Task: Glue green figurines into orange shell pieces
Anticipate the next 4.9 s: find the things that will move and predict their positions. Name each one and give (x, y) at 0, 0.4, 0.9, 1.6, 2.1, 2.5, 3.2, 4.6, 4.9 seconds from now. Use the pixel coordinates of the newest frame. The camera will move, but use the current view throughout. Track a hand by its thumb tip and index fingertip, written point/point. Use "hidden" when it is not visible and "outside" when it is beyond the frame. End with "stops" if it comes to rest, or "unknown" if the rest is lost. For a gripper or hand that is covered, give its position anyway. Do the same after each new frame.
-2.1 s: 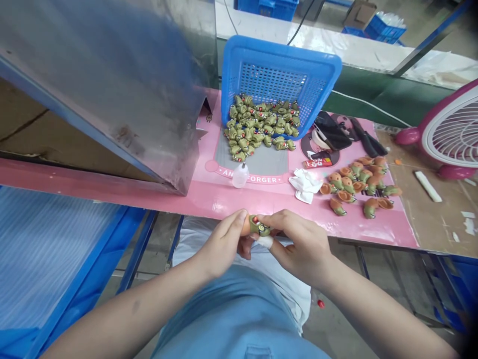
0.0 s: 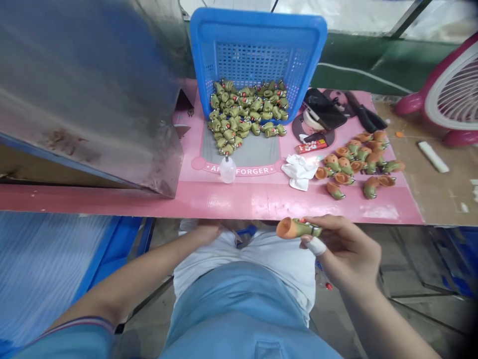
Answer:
green figurine in orange shell: (297, 228) (283, 236) (274, 239) (275, 245) (272, 243) (275, 243) (276, 240) (278, 234) (279, 244)
right hand: (301, 240)/(307, 224) (288, 243)/(293, 232) (287, 252)/(283, 238) (283, 267)/(279, 245) (281, 258)/(281, 250) (283, 263)/(287, 259) (286, 256)/(287, 256) (259, 252)/(269, 237) (293, 267)/(283, 255)

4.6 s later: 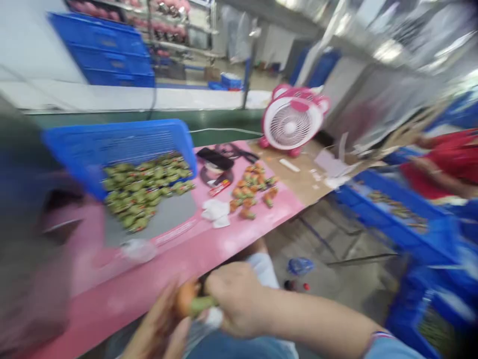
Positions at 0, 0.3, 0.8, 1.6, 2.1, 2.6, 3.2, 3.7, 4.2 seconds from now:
green figurine in orange shell: (194, 301) (187, 317) (188, 318) (188, 313) (191, 309) (194, 303) (192, 302) (181, 303) (103, 358)
clear plastic glue bottle: (138, 250) (138, 250) (138, 250) (138, 250) (138, 250) (138, 250) (138, 250) (138, 250) (146, 257)
left hand: (193, 309)/(185, 272) (180, 331)/(170, 290) (181, 335)/(173, 296) (184, 321)/(182, 289) (184, 329)/(177, 300) (179, 336)/(186, 325) (181, 321)/(187, 319) (174, 323)/(179, 326) outside
right hand: (174, 341)/(195, 307) (191, 339)/(202, 322) (192, 336)/(206, 322) (192, 323)/(205, 319) (201, 308)/(204, 311) (199, 315)/(196, 297) (210, 305)/(196, 297) (190, 303)/(180, 295) (137, 274)/(142, 260)

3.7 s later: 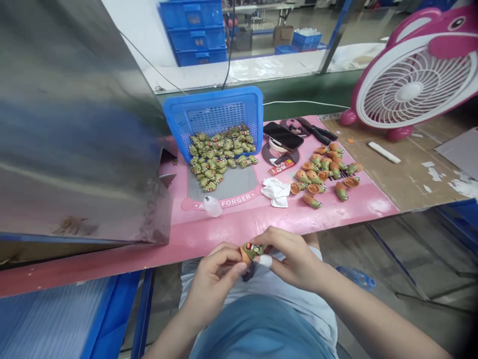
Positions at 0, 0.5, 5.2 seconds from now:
green figurine in orange shell: (251, 252) (200, 263) (199, 256)
clear plastic glue bottle: (212, 205) (219, 208) (279, 281)
left hand: (245, 265)/(248, 268) (202, 270)/(201, 274) (200, 262)/(198, 265)
right hand: (259, 256)/(251, 246) (215, 218)/(218, 209) (292, 291)/(282, 260)

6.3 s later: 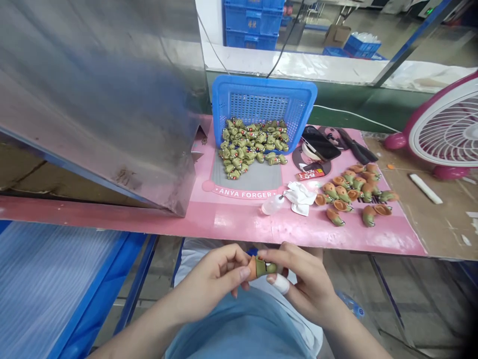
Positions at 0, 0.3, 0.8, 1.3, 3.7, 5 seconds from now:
left hand: (253, 269)/(249, 277) (247, 256)/(248, 274) (258, 252)/(254, 280) (262, 246)/(259, 274) (193, 291)/(209, 281) unknown
right hand: (270, 280)/(262, 258) (270, 274)/(268, 260) (268, 287)/(267, 272) (272, 273)/(271, 259) unknown

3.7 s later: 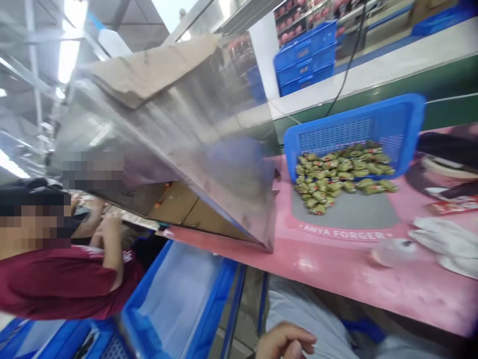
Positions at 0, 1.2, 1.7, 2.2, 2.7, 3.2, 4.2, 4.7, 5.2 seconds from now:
clear plastic glue bottle: (393, 253) (393, 253) (391, 252) (389, 251) outside outside outside outside outside
orange shell piece: hidden hidden (172, 240) (352, 354) (357, 335) (369, 354) (372, 356) stops

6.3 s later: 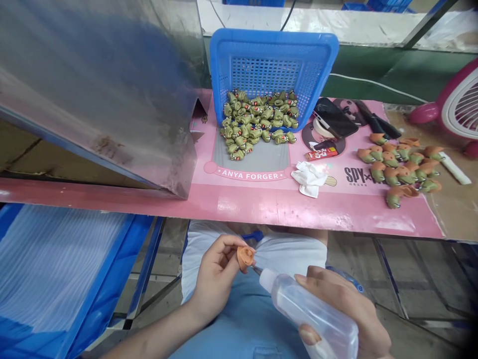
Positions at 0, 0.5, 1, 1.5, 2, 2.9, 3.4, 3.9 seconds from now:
right hand: (304, 314)/(301, 281) (307, 314)/(303, 282) (304, 309)/(302, 281) (310, 313)/(307, 285) (308, 301)/(306, 280) (304, 310)/(300, 282) (304, 317)/(302, 284) (306, 319)/(301, 288)

